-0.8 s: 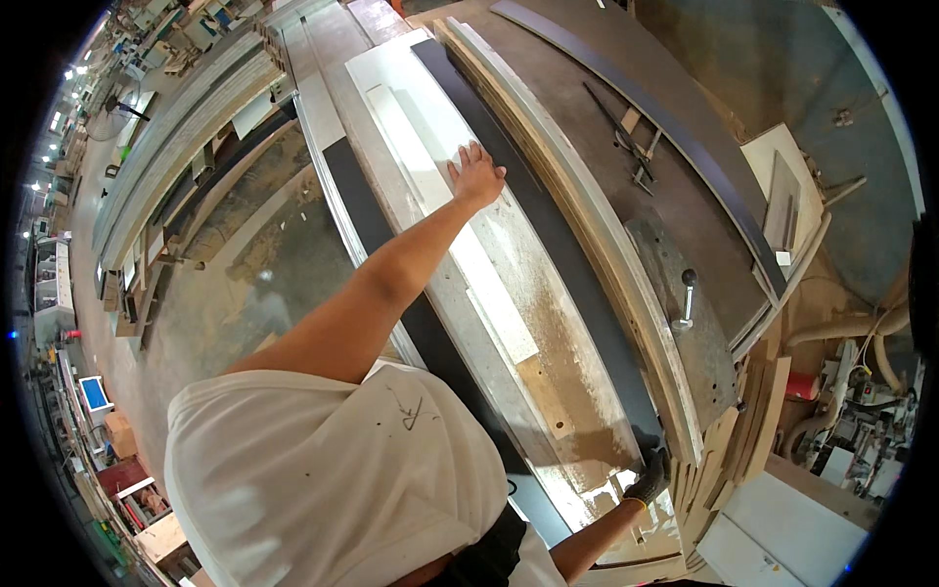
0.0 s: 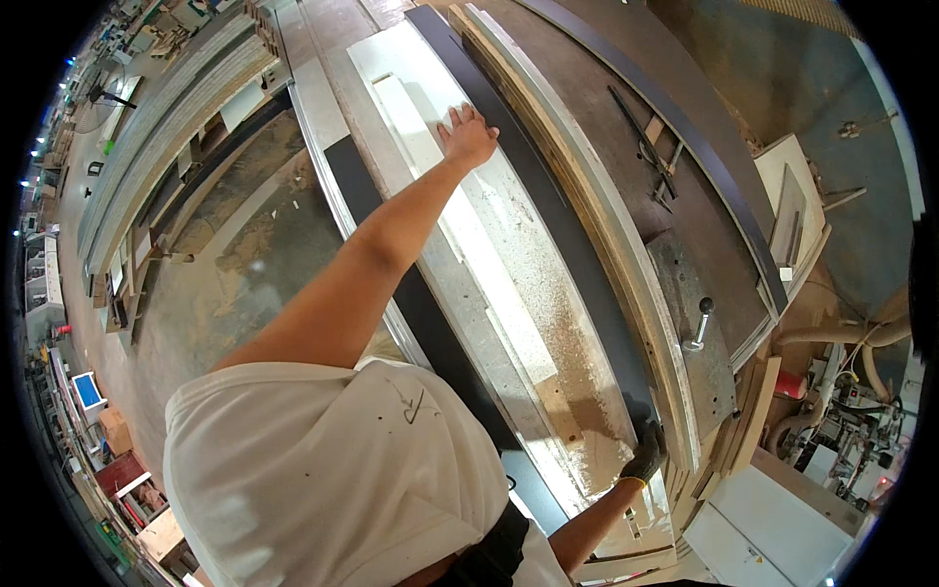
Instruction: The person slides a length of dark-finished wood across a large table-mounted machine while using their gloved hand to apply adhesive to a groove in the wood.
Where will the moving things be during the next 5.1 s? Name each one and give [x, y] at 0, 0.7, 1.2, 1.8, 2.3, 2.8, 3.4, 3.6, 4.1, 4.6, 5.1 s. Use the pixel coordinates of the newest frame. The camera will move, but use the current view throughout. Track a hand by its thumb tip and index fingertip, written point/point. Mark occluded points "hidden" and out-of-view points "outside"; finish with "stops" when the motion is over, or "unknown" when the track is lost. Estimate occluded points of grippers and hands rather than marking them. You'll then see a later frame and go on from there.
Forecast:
long dark-finished wood strip: [546, 205] [530, 176] [527, 164] [547, 198] [544, 194] [540, 185] [534, 174] [530, 167] [525, 161] [522, 153] [518, 147]
left hand: [493, 132]/[472, 109] [477, 104]/[459, 87] [469, 92]/[453, 78] [525, 188]/[503, 160] [530, 194]/[507, 166] [517, 175]/[496, 149] [504, 151]/[484, 130] [502, 145]/[481, 124] [493, 132]/[476, 119] [488, 121]/[469, 102] [480, 109]/[463, 97]
right hand: [650, 427]/[657, 420] [646, 405]/[648, 400] [642, 395]/[645, 388] [645, 403]/[654, 396] [646, 404]/[651, 392] [643, 389]/[647, 375] [631, 370]/[641, 351] [623, 366]/[632, 347] [633, 355]/[638, 335] [602, 343]/[624, 321] [602, 327]/[616, 312]

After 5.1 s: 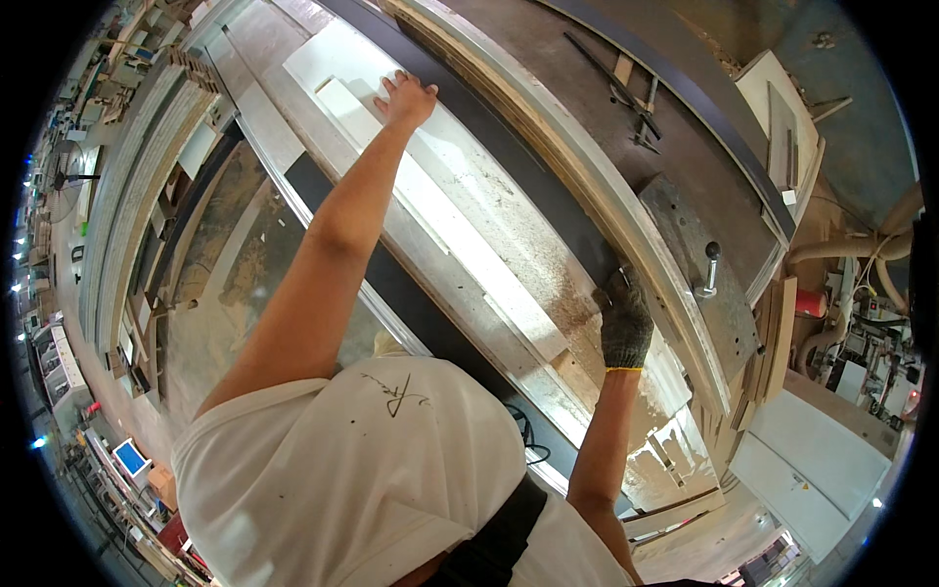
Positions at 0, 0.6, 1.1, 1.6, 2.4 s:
long dark-finished wood strip: [480, 120] [473, 118] [466, 105] stops
right hand: [606, 291]/[618, 271] [615, 281]/[617, 260] [621, 262]/[617, 255] [611, 240]/[613, 240] [626, 247]/[624, 242]

